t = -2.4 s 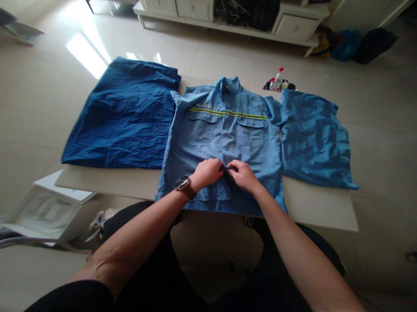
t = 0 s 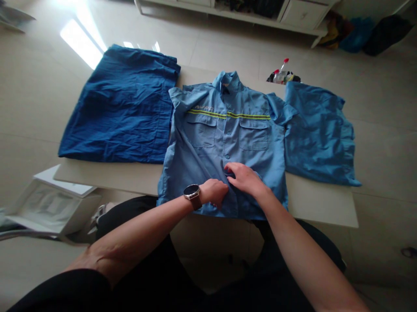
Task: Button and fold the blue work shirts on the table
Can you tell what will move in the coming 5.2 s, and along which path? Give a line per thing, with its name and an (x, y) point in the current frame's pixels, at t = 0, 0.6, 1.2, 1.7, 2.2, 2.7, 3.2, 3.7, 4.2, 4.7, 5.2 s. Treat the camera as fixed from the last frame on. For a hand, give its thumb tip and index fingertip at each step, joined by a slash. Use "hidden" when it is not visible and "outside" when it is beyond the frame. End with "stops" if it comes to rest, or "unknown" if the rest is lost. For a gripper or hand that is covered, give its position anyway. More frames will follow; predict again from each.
light blue work shirt with yellow stripe: (226, 146) (226, 147) (226, 150) (227, 151) (227, 152) (225, 157) (223, 160) (226, 156) stops
left hand: (219, 207)/(218, 203) (229, 189)/(222, 194) (229, 168)/(224, 168) (226, 168)/(226, 172) (229, 175)/(229, 176) (216, 179)/(215, 175) (211, 203)/(209, 201) (224, 183)/(218, 183) (227, 166)/(225, 162) (223, 162)/(227, 163) (222, 162)/(228, 165)
right hand: (231, 176)/(224, 172) (236, 167)/(232, 164) (231, 166)/(228, 168) (234, 163)/(232, 164) (233, 163)/(231, 161) (235, 192)/(237, 194) (222, 173)/(227, 172) (233, 164)/(236, 167) (235, 164)/(235, 159) (232, 163)/(231, 161) (233, 160)/(231, 161)

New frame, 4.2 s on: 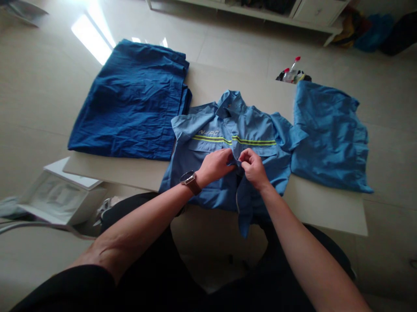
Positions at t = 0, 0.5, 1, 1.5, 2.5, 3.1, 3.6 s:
left hand: (233, 166)/(231, 162) (229, 162)/(233, 163) (228, 162)/(233, 165) (229, 162)/(234, 165) (226, 178)/(228, 180) (232, 164)/(226, 163) (228, 159)/(227, 160)
right hand: (242, 164)/(242, 160) (238, 163)/(237, 161) (239, 160)/(237, 161) (240, 160)/(236, 160) (237, 165)/(231, 153) (243, 167)/(234, 157) (237, 160)/(234, 160)

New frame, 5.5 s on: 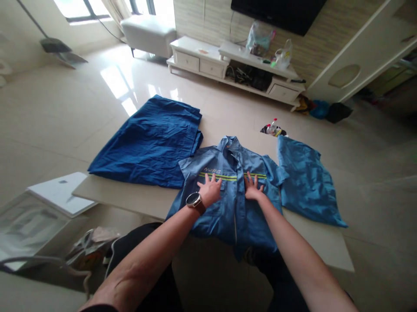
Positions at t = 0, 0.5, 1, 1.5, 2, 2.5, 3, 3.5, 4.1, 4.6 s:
light blue work shirt with yellow stripe: (231, 192) (231, 194) (232, 180) (233, 172) (235, 170) (238, 168) stops
left hand: (220, 198)/(222, 179) (222, 213)/(221, 194) (224, 212)/(225, 196) (220, 227)/(226, 192) (229, 213)/(234, 192) (235, 197)/(236, 199) (234, 193)/(239, 196) (242, 191)/(243, 192) (247, 193)/(239, 187) (241, 189)/(240, 187)
right hand: (241, 193)/(241, 175) (239, 191)/(222, 176) (235, 161)/(229, 152) (254, 208)/(253, 206) (248, 195)/(250, 187) (253, 185)/(254, 186) (250, 188)/(251, 189) (244, 190)/(244, 192) (245, 190)/(245, 191) (247, 186)/(245, 189)

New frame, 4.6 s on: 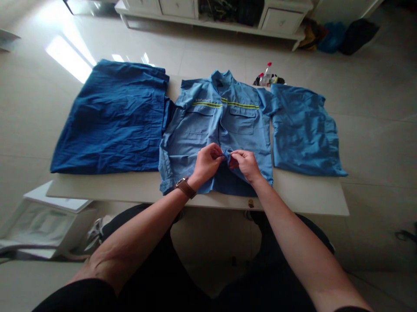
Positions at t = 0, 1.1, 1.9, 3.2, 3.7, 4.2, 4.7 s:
left hand: (223, 158)/(222, 156) (231, 157)/(222, 160) (228, 157)/(223, 159) (226, 162)/(224, 162) stops

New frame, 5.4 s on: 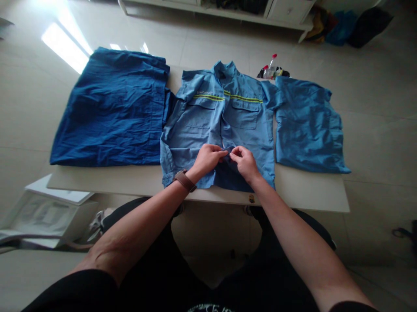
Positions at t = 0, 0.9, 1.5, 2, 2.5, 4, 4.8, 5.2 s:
light blue work shirt with yellow stripe: (222, 128) (222, 127) (222, 128) (219, 131) (221, 137) stops
left hand: (228, 152)/(224, 159) (232, 156)/(224, 161) (215, 160)/(222, 159) (205, 192)/(209, 196) (211, 205)/(213, 204) (222, 166)/(225, 166) (228, 165)/(226, 164) (226, 164)/(225, 160)
right hand: (229, 154)/(232, 155) (230, 154)/(232, 155) (235, 154)/(236, 154) (223, 187)/(224, 188) (222, 170)/(223, 164) (228, 162)/(228, 166) stops

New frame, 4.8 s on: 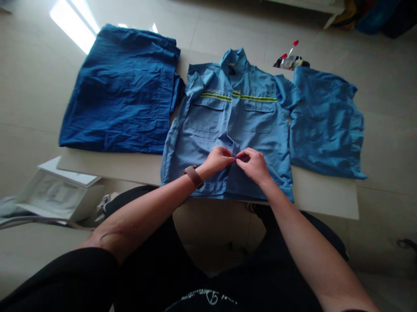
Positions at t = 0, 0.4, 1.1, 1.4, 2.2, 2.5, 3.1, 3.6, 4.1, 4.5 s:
light blue work shirt with yellow stripe: (231, 130) (230, 130) (230, 130) (230, 130) (231, 138) stops
left hand: (234, 160)/(233, 159) (232, 160)/(232, 156) (236, 156)/(233, 153) (235, 161)/(234, 152) (232, 175)/(234, 175) (226, 171)/(231, 169) (231, 163)/(236, 159) (230, 160)/(234, 160) (231, 159)/(235, 159) (231, 158)/(236, 157)
right hand: (237, 159)/(235, 160) (235, 157)/(236, 159) (239, 154)/(240, 157) (237, 153)/(239, 157) (238, 160)/(241, 152) (242, 157)/(245, 150) (241, 161)/(241, 154) (240, 163)/(239, 157) stops

